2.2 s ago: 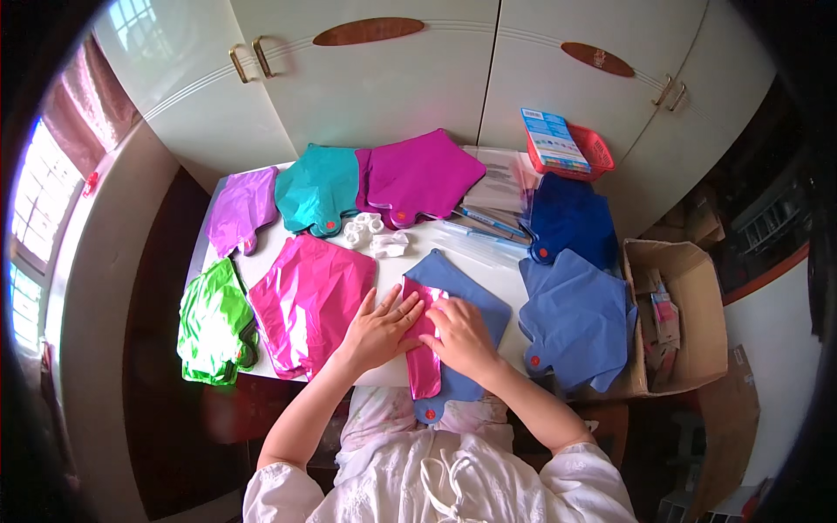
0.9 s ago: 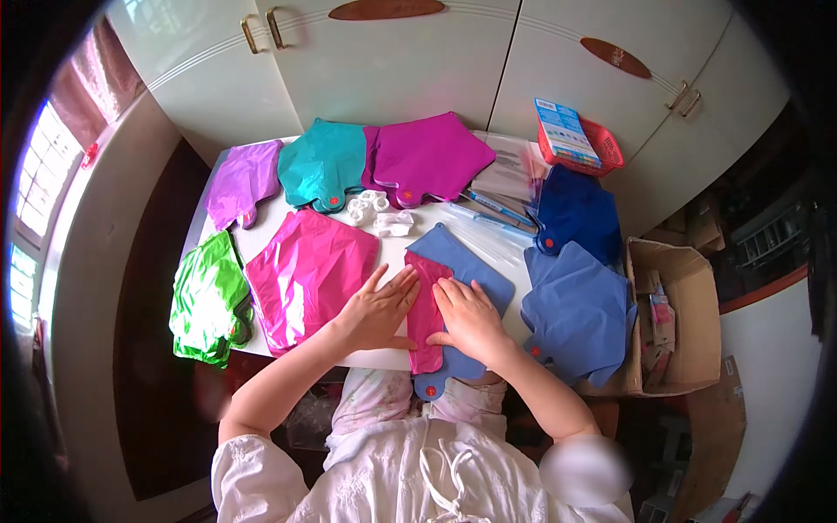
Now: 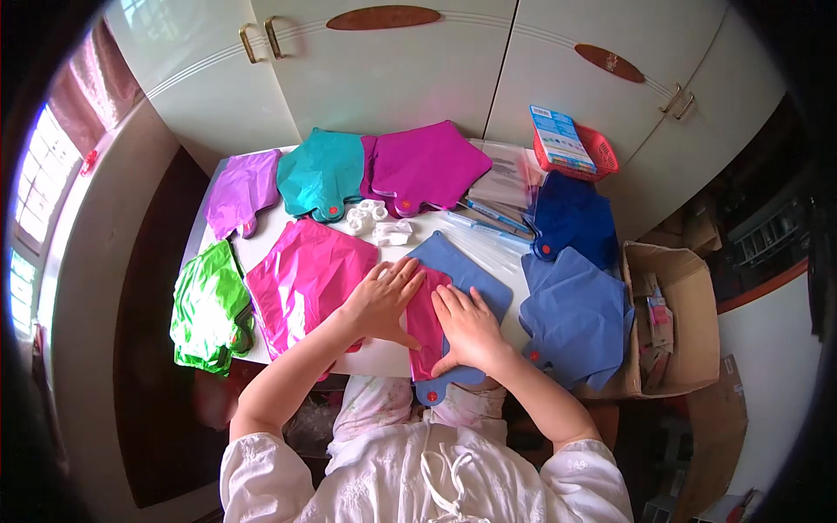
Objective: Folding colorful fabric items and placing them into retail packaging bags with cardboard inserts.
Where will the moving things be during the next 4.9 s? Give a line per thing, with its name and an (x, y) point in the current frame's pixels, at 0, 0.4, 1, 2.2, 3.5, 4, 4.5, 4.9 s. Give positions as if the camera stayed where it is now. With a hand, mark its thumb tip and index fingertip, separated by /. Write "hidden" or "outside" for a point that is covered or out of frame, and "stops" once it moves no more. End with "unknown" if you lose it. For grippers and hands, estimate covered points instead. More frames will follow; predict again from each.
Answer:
left hand: (417, 344)/(420, 269) (422, 360)/(437, 286) (422, 372)/(443, 294) (422, 368)/(427, 298) (413, 288)/(408, 281) stops
right hand: (437, 372)/(440, 293) (441, 340)/(452, 288) (467, 285)/(479, 266) (434, 346)/(437, 306) (437, 339)/(439, 312) (435, 331)/(436, 303) stops

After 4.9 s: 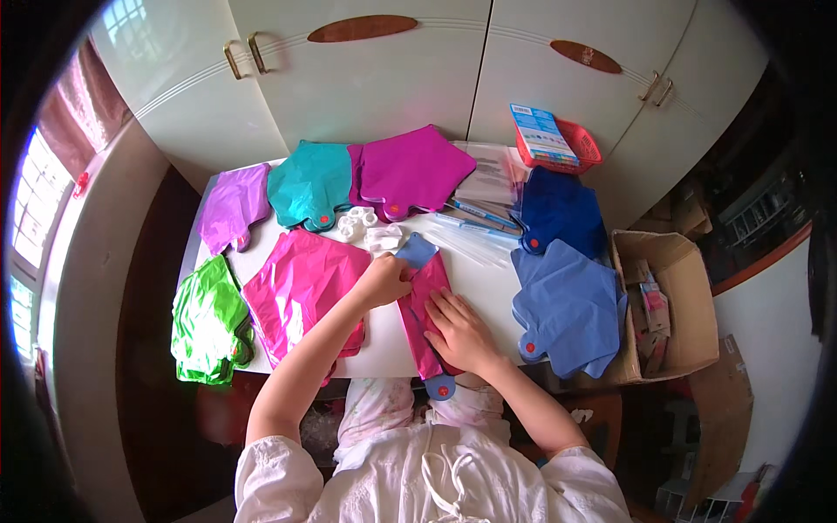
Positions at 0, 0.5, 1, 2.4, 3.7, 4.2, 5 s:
left hand: (409, 287)/(402, 278) (423, 295)/(439, 283) (428, 275)/(439, 248) (403, 287)/(397, 281) (432, 271)/(442, 243) stops
right hand: (427, 332)/(429, 303) (428, 331)/(429, 302) (428, 332)/(427, 302) (427, 333)/(428, 303) (428, 345)/(428, 309) (452, 274)/(454, 269) (462, 350)/(472, 325)

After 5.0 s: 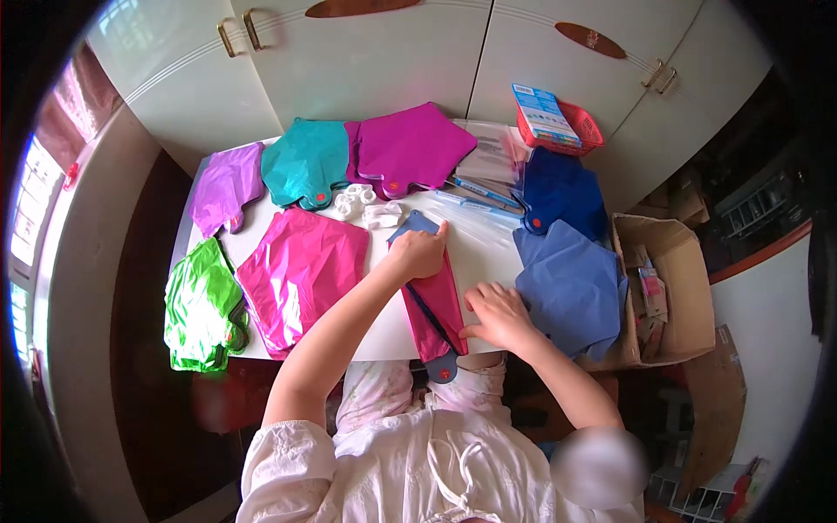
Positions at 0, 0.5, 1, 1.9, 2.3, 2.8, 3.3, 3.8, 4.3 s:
left hand: (431, 252)/(442, 221) (430, 251)/(441, 214) (409, 273)/(377, 222) (417, 297)/(397, 290) (417, 296)/(402, 289) (416, 296)/(402, 291) (412, 296)/(396, 293) (410, 300)/(408, 290) (405, 301)/(399, 297)
right hand: (463, 332)/(473, 306) (453, 343)/(443, 330) (438, 341)/(433, 319) (440, 336)/(432, 312) (441, 329)/(431, 311) (436, 318)/(436, 298) (436, 319)/(440, 294) (439, 323)/(443, 293) (442, 325)/(441, 297)

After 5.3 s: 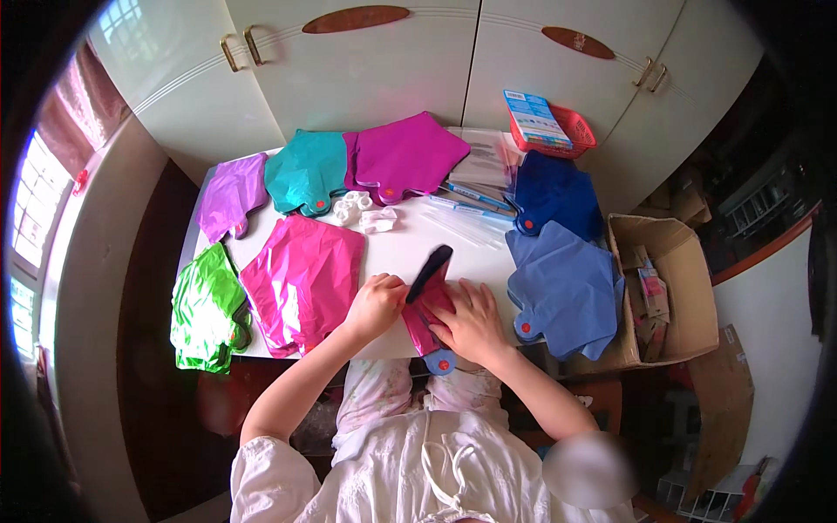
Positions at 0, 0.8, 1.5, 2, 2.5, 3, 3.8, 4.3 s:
pink and blue foil balloon bundle: (428, 307) (441, 325) (442, 333) (437, 332) (430, 331) (421, 324) stops
left hand: (406, 300)/(407, 292) (404, 319)/(418, 292) (408, 339)/(413, 297) (411, 358)/(427, 334) (398, 341)/(402, 334) (395, 316)/(398, 316) (397, 314)/(397, 315) (399, 314)/(399, 308)
right hand: (434, 325)/(430, 300) (459, 326)/(449, 296) (453, 312)/(426, 304) (462, 347)/(427, 309) (444, 337)/(445, 328) (443, 316)/(434, 318) (448, 309)/(447, 303) (442, 301)/(444, 302)

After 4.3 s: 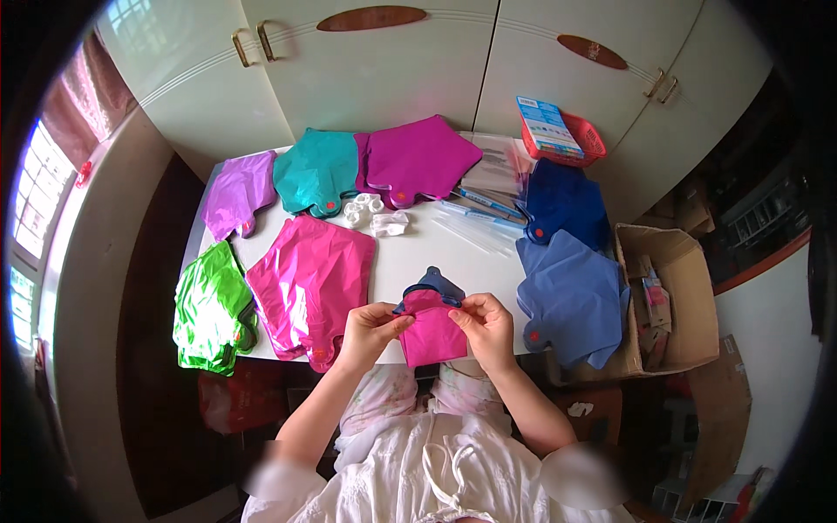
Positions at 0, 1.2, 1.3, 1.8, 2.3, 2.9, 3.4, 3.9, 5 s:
left hand: (409, 319)/(409, 314) (410, 306)/(408, 298) (410, 305)/(407, 295) (407, 315)/(411, 309) (412, 332)/(418, 315) (413, 337)/(419, 314) (419, 351)/(415, 313) (420, 251)/(420, 242) (452, 211)/(453, 206)
right hand: (452, 308)/(454, 308) (452, 299)/(453, 288) (451, 297)/(452, 287) (458, 294)/(454, 295) (461, 295)/(456, 293) (454, 330)/(439, 307) (444, 340)/(436, 307) (432, 366)/(434, 318) unknown

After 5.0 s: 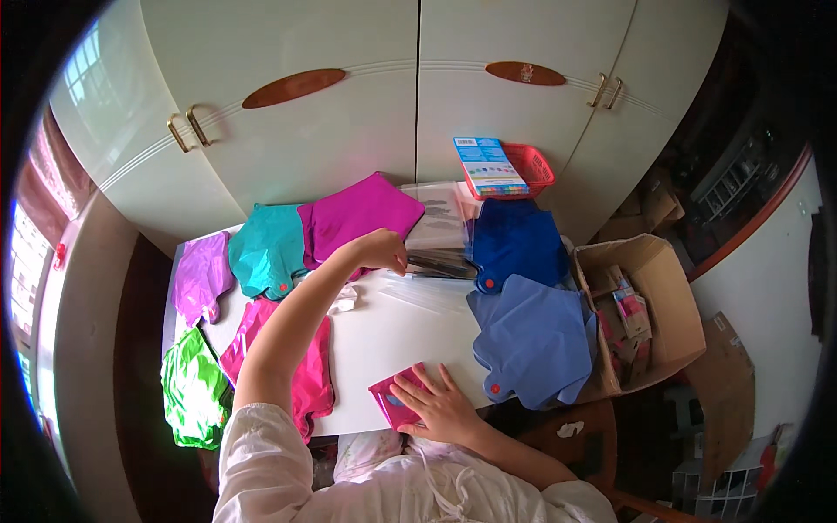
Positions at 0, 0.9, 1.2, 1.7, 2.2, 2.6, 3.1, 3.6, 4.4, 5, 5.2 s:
pink and blue foil balloon bundle: hidden (403, 397) (403, 398) (402, 399) (396, 368) (388, 376) (385, 374) (383, 374) (391, 378) stops
cardboard insert with blue flap: (438, 261) (438, 264) (438, 264) (415, 287) (382, 368) (387, 364) (387, 362) (384, 363) (388, 366) stops
left hand: (401, 274)/(402, 267) (404, 269)/(400, 266) (407, 264)/(402, 263) (392, 296)/(388, 291) (356, 417)/(354, 413) (389, 437)/(384, 408) (392, 440)/(389, 406) (398, 441)/(398, 399) (412, 444)/(411, 401) (396, 421)/(412, 397) (398, 419)/(412, 395)

